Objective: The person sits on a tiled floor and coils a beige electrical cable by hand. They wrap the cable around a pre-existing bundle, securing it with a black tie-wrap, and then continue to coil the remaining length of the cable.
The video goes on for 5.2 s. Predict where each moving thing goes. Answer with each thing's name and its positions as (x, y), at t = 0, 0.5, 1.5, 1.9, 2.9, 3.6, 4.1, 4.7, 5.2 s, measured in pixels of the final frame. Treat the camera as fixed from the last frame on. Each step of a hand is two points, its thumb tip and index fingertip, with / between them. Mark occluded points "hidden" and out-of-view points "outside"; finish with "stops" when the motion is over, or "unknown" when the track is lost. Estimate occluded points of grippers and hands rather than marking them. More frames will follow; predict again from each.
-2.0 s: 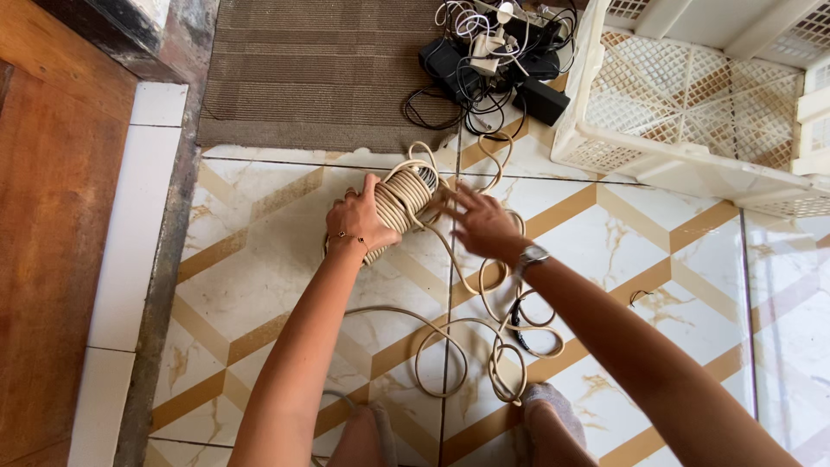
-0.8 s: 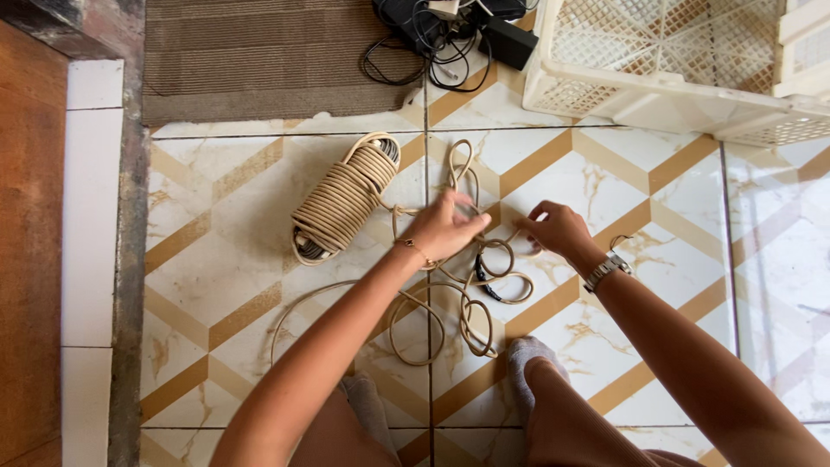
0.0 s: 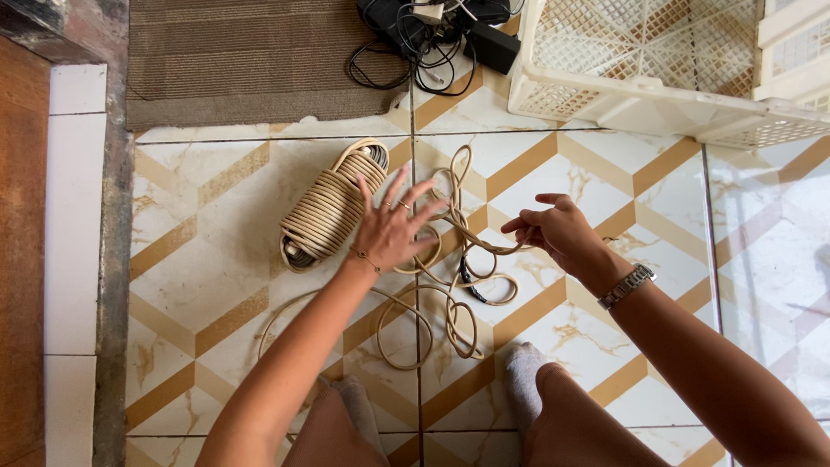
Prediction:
left hand: (444, 242)/(448, 195) (481, 229)/(470, 225) (482, 202)/(479, 211) (493, 201)/(486, 207) (475, 205)/(478, 204) (419, 192)/(440, 168) (421, 197)/(427, 192) (442, 210)/(438, 203) (444, 220)/(445, 213)
right hand: (526, 209)/(535, 199) (515, 194)/(538, 166) (544, 232)/(523, 232) (552, 234)/(530, 200) (588, 166)/(535, 182) (505, 239)/(490, 244) (531, 184)/(503, 194) (518, 190)/(536, 171) (474, 154)/(466, 143)

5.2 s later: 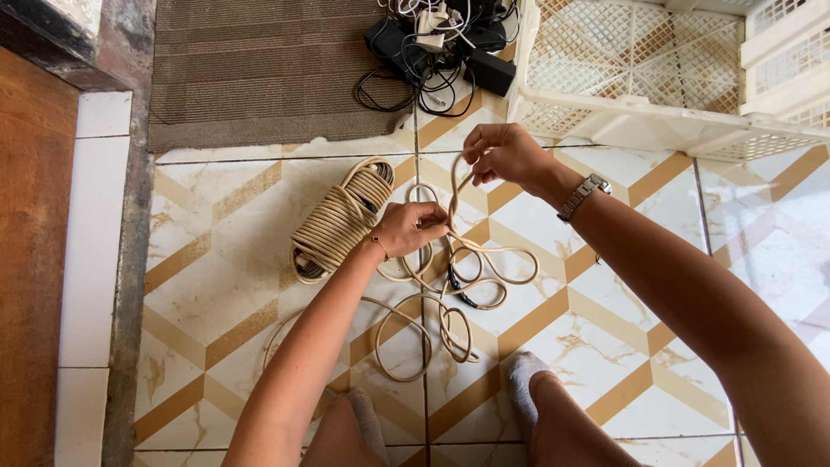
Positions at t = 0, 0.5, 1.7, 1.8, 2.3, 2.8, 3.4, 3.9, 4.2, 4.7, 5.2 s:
left hand: (446, 231)/(447, 225) (435, 223)/(434, 217) (450, 212)/(447, 213) (449, 214)/(448, 214) (444, 200)/(444, 203) (455, 209)/(454, 207) (442, 223)/(438, 224) (435, 229)/(433, 221) (425, 248)/(435, 247) (395, 252)/(407, 234) (378, 221)/(341, 178)
right hand: (473, 168)/(466, 158) (492, 185)/(489, 159) (462, 180)/(460, 128) (459, 183)/(454, 144) (469, 208)/(476, 207) (464, 215)/(462, 218) (620, 180)/(630, 181) (606, 241)/(613, 230) (573, 334)/(575, 325) (567, 360)/(568, 360) (595, 379)/(608, 397)

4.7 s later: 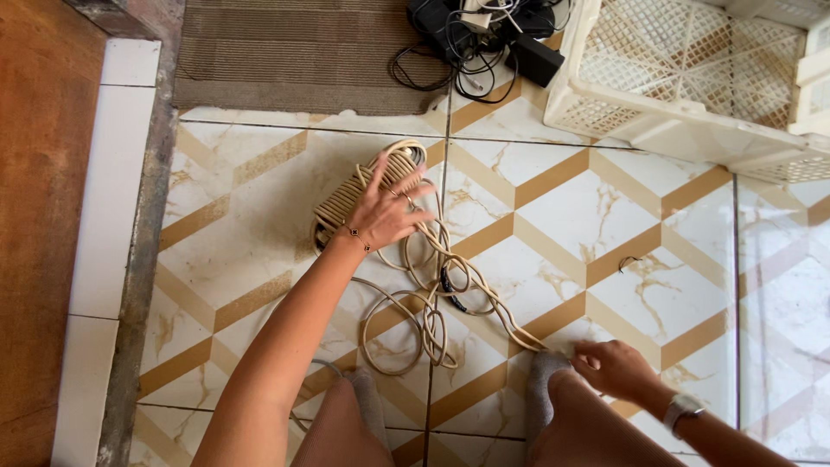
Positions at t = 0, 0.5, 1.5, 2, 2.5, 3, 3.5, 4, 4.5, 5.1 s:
beige electrical cable bundle: (368, 200) (376, 193) (375, 192) (376, 193) (379, 191) (369, 191) (372, 190) (372, 187) (370, 189) (314, 216)
left hand: (414, 233)/(429, 215) (401, 199)/(366, 150) (413, 212)/(367, 160) (411, 210)/(366, 161) (410, 208)/(367, 159) (407, 210)/(362, 160) (407, 207)/(365, 160) (407, 205)/(364, 160) (399, 213)/(360, 158) (340, 214)/(288, 198)
right hand: (575, 359)/(575, 359) (600, 380)/(611, 399) (679, 340)/(667, 346) (668, 269)/(693, 234) (778, 220)/(764, 244) (708, 370)/(711, 375) (588, 256)/(605, 249) (469, 195)/(476, 180) (433, 178)/(433, 192) (421, 190)/(406, 190)

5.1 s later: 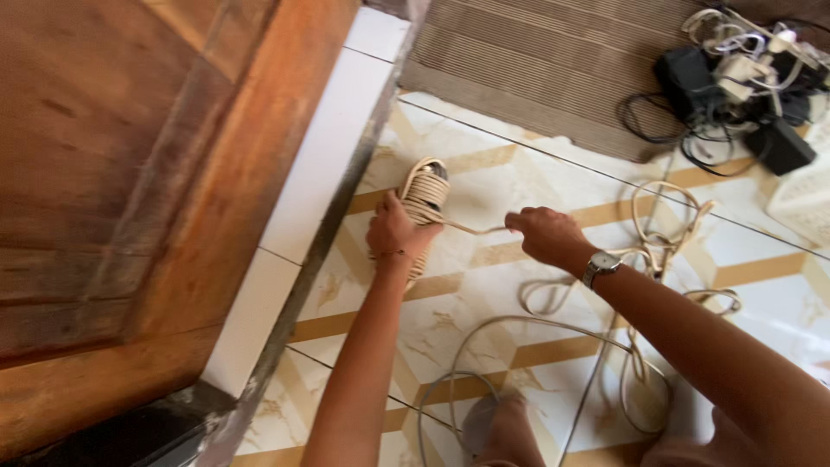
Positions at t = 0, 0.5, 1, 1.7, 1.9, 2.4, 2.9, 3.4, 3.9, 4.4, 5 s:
beige electrical cable bundle: (415, 219) (380, 201) (315, 201) (311, 200) (319, 221) (320, 221) (316, 222) (309, 220) (314, 215) (307, 216) (296, 236)
left hand: (441, 226)/(395, 193) (411, 209)/(355, 165) (345, 212)/(297, 181) (336, 210)/(292, 177) (341, 216)/(300, 193) (340, 217)/(302, 193) (331, 212)/(297, 191) (311, 205)/(288, 190) (317, 202)/(291, 185) (322, 238)/(275, 185) (302, 252)/(302, 217)
right hand: (530, 232)/(513, 227) (477, 233)/(473, 245) (428, 205)/(438, 217) (390, 217)/(387, 214) (389, 220)/(390, 219) (379, 210)/(360, 201) (375, 205)/(356, 197) (361, 213)/(366, 214) (355, 219)/(361, 224) (340, 216)/(349, 223) (315, 221)/(344, 224)

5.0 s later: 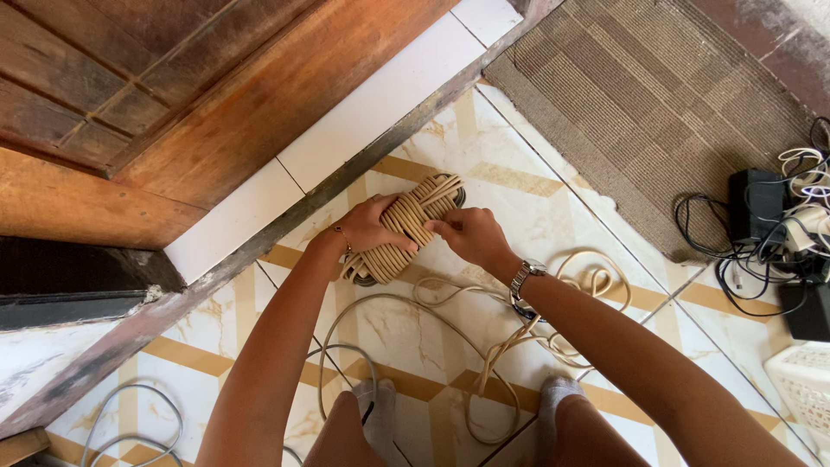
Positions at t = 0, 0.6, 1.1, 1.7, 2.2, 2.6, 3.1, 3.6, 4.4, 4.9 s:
beige electrical cable bundle: (403, 230) (398, 222) (408, 220) (406, 220) (405, 214) (391, 206) stops
left hand: (408, 250)/(411, 213) (410, 253)/(397, 179) (418, 250)/(398, 182) (418, 250)/(397, 173) (414, 248)/(398, 182) (400, 235)/(382, 169) stops
right hand: (429, 226)/(448, 239) (422, 213)/(428, 238) (434, 215)/(444, 238) (438, 218)/(450, 229) (438, 219)/(442, 220) (428, 218)/(432, 206) (428, 219)/(428, 200) (429, 221)/(426, 207) stops

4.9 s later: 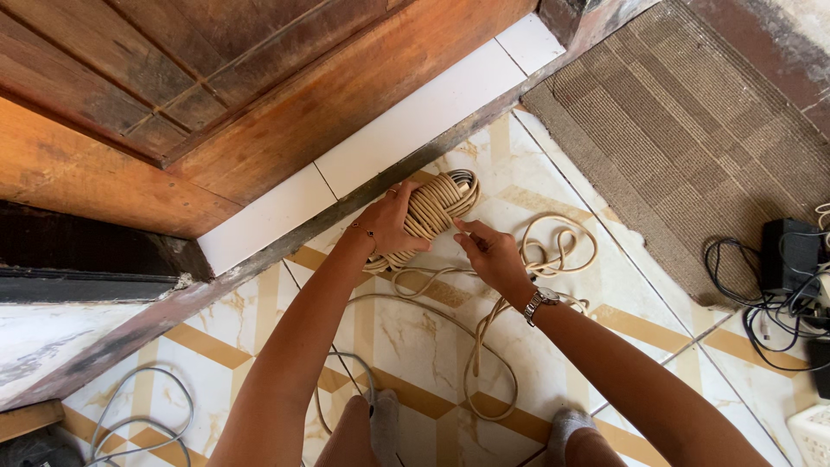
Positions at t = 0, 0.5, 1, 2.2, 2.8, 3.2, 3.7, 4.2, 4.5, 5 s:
beige electrical cable bundle: (421, 219) (421, 219) (428, 221) (450, 232) (452, 227) (449, 222) stops
left hand: (427, 252)/(418, 184) (427, 252)/(417, 185) (432, 246)/(420, 189) (456, 246)/(433, 179) (467, 255)/(464, 183) (465, 253)/(455, 178) (475, 244)/(471, 179) (483, 240)/(470, 187) (479, 240)/(460, 181) (484, 239)/(450, 190)
right hand: (458, 239)/(457, 225) (458, 240)/(457, 225) (465, 247)/(462, 229) (470, 225)/(463, 195) (490, 258)/(491, 225) (485, 255)/(485, 230) (481, 254)/(480, 224) (485, 276)/(490, 238) (525, 320)/(527, 309) (662, 297)/(659, 294)

